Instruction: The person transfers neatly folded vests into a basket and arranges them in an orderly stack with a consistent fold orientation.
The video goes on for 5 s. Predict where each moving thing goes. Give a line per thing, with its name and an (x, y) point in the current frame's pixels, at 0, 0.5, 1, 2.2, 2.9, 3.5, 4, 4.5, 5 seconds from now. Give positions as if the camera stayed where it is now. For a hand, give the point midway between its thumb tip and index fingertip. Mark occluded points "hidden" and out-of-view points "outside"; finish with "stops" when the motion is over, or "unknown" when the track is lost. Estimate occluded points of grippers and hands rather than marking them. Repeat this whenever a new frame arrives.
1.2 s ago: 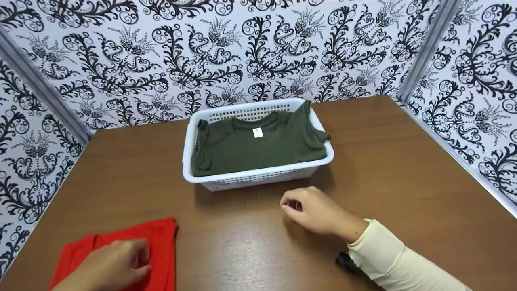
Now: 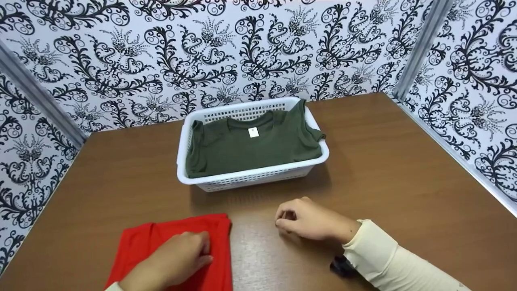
folded red vest: (174, 259) (215, 254) (240, 251) (237, 250) (236, 249) (238, 256) (244, 208) (252, 138) (247, 137)
left hand: (211, 261) (253, 249) (276, 246) (203, 230) (195, 255) (202, 262) (201, 206) (208, 130) (210, 128)
right hand: (279, 227) (277, 219) (278, 214) (280, 223) (278, 246) (281, 255) (282, 184) (285, 114) (273, 113)

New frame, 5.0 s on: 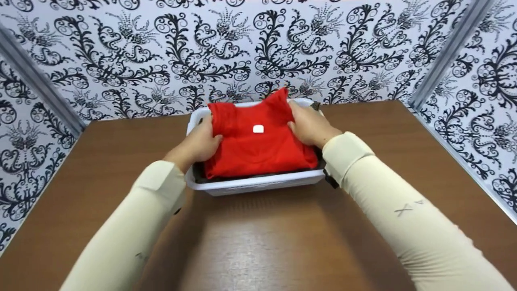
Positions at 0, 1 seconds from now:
folded red vest: (258, 141) (257, 152)
left hand: (220, 129) (226, 142)
right hand: (288, 117) (283, 135)

